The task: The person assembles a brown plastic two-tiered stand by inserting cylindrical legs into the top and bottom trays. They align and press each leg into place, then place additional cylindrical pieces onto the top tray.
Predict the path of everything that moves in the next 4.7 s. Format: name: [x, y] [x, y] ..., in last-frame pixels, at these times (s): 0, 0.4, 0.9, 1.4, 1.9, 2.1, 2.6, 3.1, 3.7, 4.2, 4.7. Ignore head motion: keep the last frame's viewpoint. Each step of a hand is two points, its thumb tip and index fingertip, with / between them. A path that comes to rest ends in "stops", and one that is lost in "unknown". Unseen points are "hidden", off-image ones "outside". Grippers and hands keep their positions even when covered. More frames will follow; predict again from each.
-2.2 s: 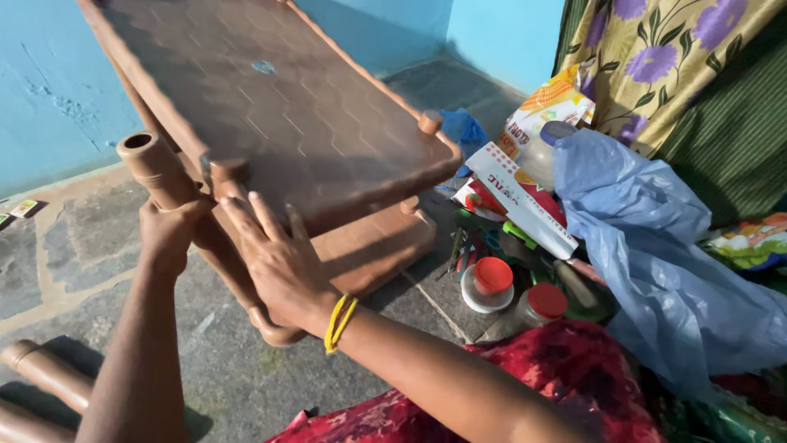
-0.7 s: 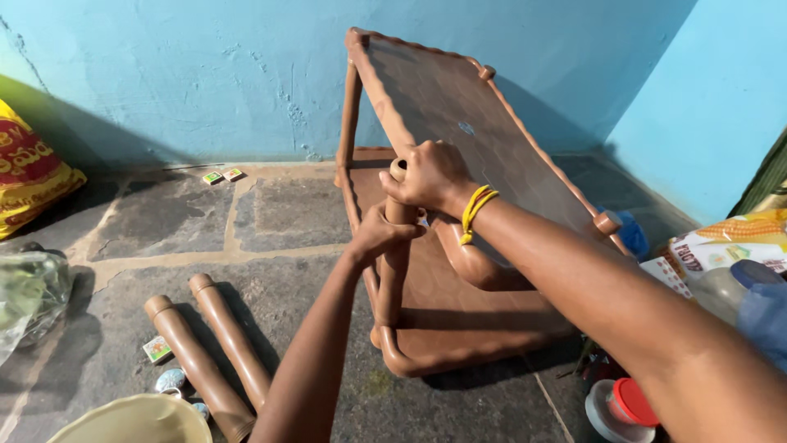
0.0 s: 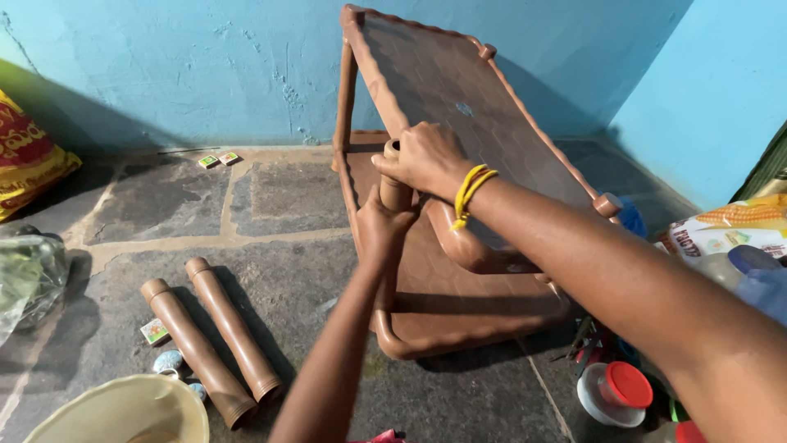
brown cylindrical plastic leg: [391, 228] [395, 223] [394, 231] [406, 240] [414, 231] [412, 235] [414, 230] [408, 239] [411, 236] [405, 231] [414, 229]
left hand: [419, 206]/[395, 192] [415, 222]/[395, 206] [398, 234]/[387, 221] [423, 238]/[414, 219] [423, 218]/[398, 204] [425, 231]/[407, 205] [429, 227]/[396, 205] [419, 245]/[402, 226] [430, 241]/[411, 215] [418, 233]/[391, 215] [428, 222]/[405, 220]
right hand: [375, 162]/[409, 167] [382, 166]/[416, 161] [385, 157]/[414, 153] [385, 163]/[397, 176] [382, 168]/[404, 169] [385, 165]/[402, 177] [397, 179]/[421, 179] [399, 173]/[419, 167] [394, 166]/[423, 178] [396, 185]/[423, 176] [404, 176]/[426, 159]

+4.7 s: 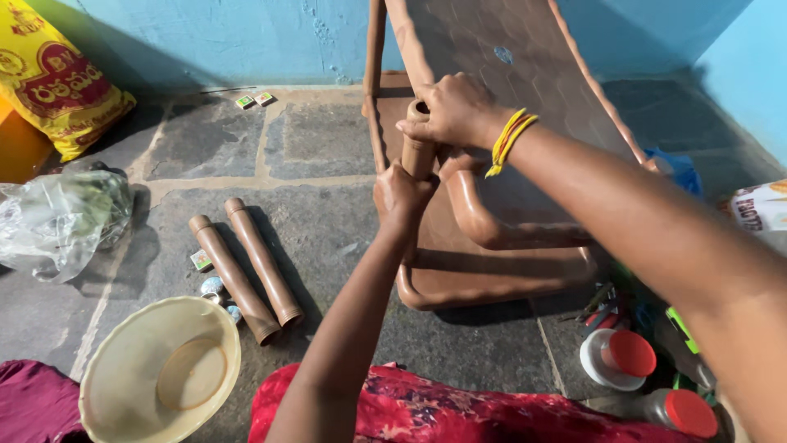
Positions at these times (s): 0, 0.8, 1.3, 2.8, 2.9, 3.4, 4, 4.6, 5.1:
brown plastic two-tier stand: [514, 89] [521, 103] [530, 100] [517, 95] [515, 98] [514, 114] stops
brown cylindrical plastic leg: [414, 182] [418, 197] [434, 196] [431, 192] [424, 171] [333, 175] [300, 238] [280, 239] [285, 241]
left hand: [432, 175]/[410, 172] [442, 181]/[417, 162] [459, 144]/[434, 118] [434, 136]/[412, 123] [424, 105]/[384, 106] [312, 129]/[285, 124] [285, 239]/[287, 242] [288, 240]/[282, 243] [304, 240]/[294, 232]
right hand: [402, 129]/[428, 110] [450, 188]/[465, 132] [459, 181]/[470, 155] [445, 181]/[455, 150] [452, 189]/[468, 148] [362, 246]/[378, 188] [315, 253]/[322, 233] [298, 262]/[295, 259] [321, 273]/[318, 245]

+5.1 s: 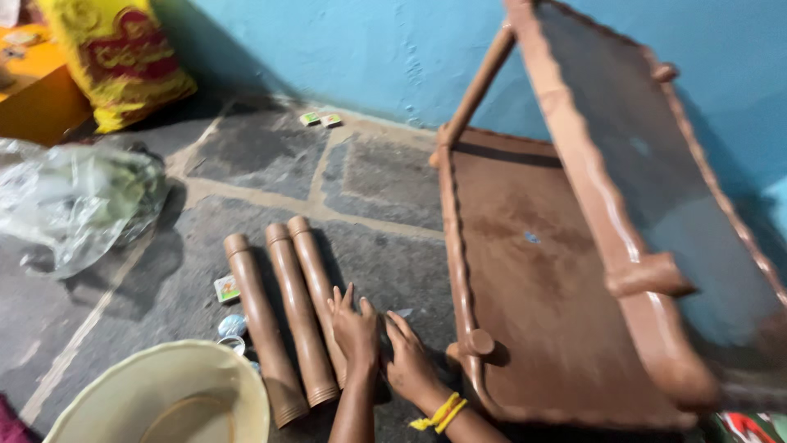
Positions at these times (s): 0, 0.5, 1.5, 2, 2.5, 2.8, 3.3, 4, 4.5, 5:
brown plastic two-tier stand: [627, 203] [627, 203] [651, 177] [611, 146] [586, 155] [594, 158] [581, 160] [565, 141] [587, 152] [575, 155]
left hand: [363, 299]/[351, 285] [507, 320]/[498, 294] [658, 215]/[632, 218] [774, 241]/[726, 236] [671, 255]/[665, 255] [593, 232]/[593, 225] [569, 149]/[612, 103] [569, 149]/[581, 134] [661, 200]/[682, 167] [426, 168]/[381, 119]
right hand: [381, 351]/[384, 314] [620, 427]/[619, 409] outside outside outside [669, 271]/[703, 222] [649, 216]/[653, 214] [700, 220]/[704, 205] [767, 259]/[767, 209] [745, 264]/[747, 210]

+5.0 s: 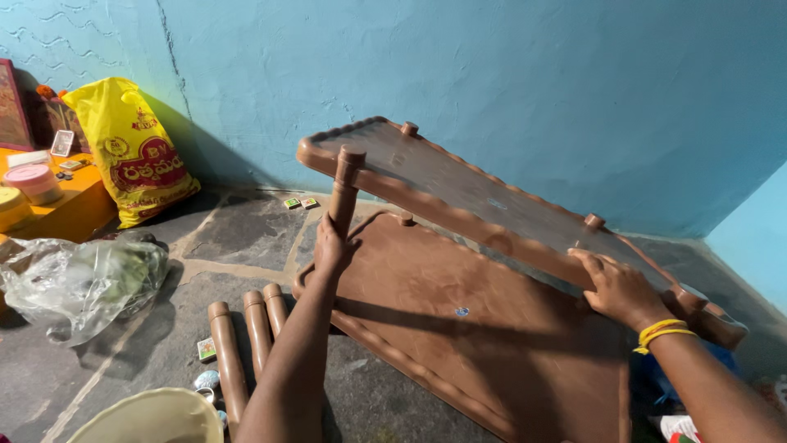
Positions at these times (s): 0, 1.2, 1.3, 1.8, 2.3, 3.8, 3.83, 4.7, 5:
brown plastic two-tier stand: [492, 219] [493, 216] [493, 218] [497, 224] [513, 224] [496, 235] [495, 233] [498, 213] [493, 225]
left hand: [360, 239]/[323, 208] [377, 268]/[365, 257] [371, 272]/[352, 250] [370, 278]/[354, 257] [338, 257]/[330, 225] [368, 271]/[329, 227] [372, 271]/[336, 228] [378, 262]/[362, 235] [378, 258]/[365, 232]
right hand: [588, 290]/[575, 250] [332, 202]/[321, 168] [338, 211]/[323, 177] [339, 204]/[325, 175] [353, 264]/[375, 255] [354, 268]/[359, 264] [358, 273]/[364, 267] [413, 237]/[403, 192] [412, 229]/[406, 197]

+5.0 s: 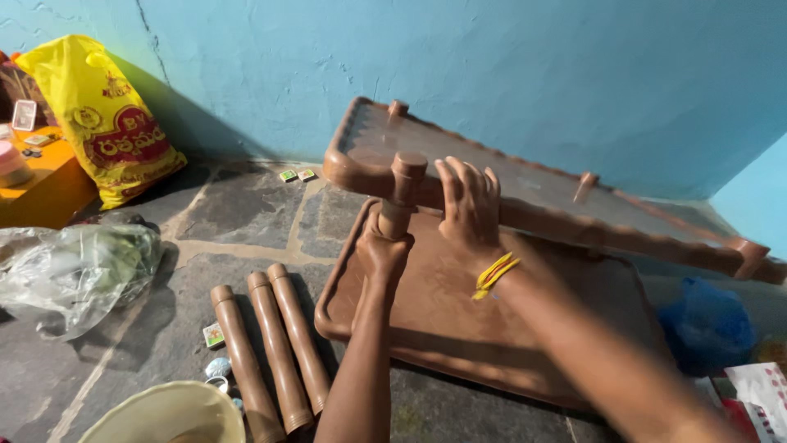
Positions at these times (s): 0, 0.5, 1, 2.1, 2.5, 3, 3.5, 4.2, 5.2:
brown plastic two-tier stand: [535, 197] [528, 191] [513, 184] [474, 164] [478, 164] [471, 160] [473, 165] [443, 142] [474, 169]
left hand: [407, 236]/[392, 209] [406, 238]/[391, 215] [409, 238]/[392, 210] [411, 234]/[397, 217] [421, 251]/[404, 228] [424, 247]/[408, 224] [434, 234]/[412, 213] [437, 223]/[413, 200] [423, 238]/[403, 216]
right hand: [446, 204]/[440, 169] [451, 199]/[435, 171] [432, 194]/[429, 158] [347, 204]/[316, 193] [352, 217]/[359, 211] [335, 171]/[329, 145] [349, 196]/[351, 182] [400, 224]/[396, 210] [458, 232]/[461, 229]

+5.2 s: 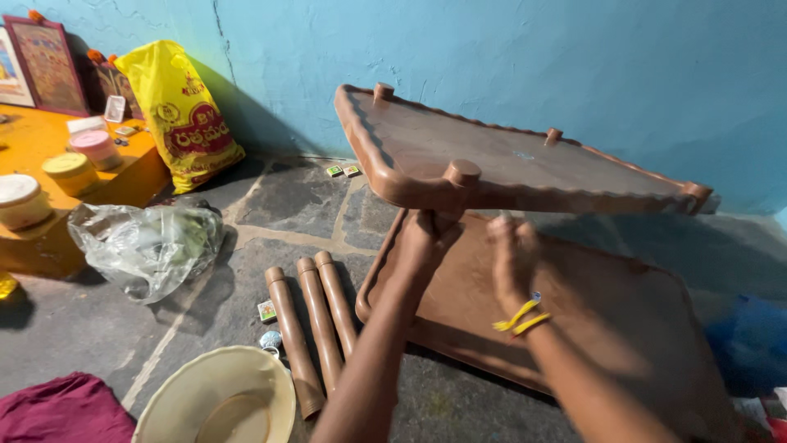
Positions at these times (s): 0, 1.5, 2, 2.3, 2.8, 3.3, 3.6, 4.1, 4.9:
brown plastic two-tier stand: [510, 166] [534, 166] [535, 168] [544, 163] [524, 161] [525, 157] [521, 164] [509, 154] [519, 152]
left hand: [456, 229]/[439, 207] [443, 189]/[488, 164] [397, 173]/[335, 155] [424, 159]/[402, 114] [413, 138]/[390, 99] [468, 233]/[434, 202] [454, 235]/[438, 228] [453, 235]/[438, 226] [450, 235]/[436, 218]
right hand: [491, 224]/[494, 222] [419, 222]/[427, 202] [416, 215]/[425, 205] [419, 215]/[437, 199] [421, 221]/[436, 202] [422, 299]/[438, 265] [475, 227]/[503, 195] [495, 204]/[481, 172] [486, 191]/[472, 165]

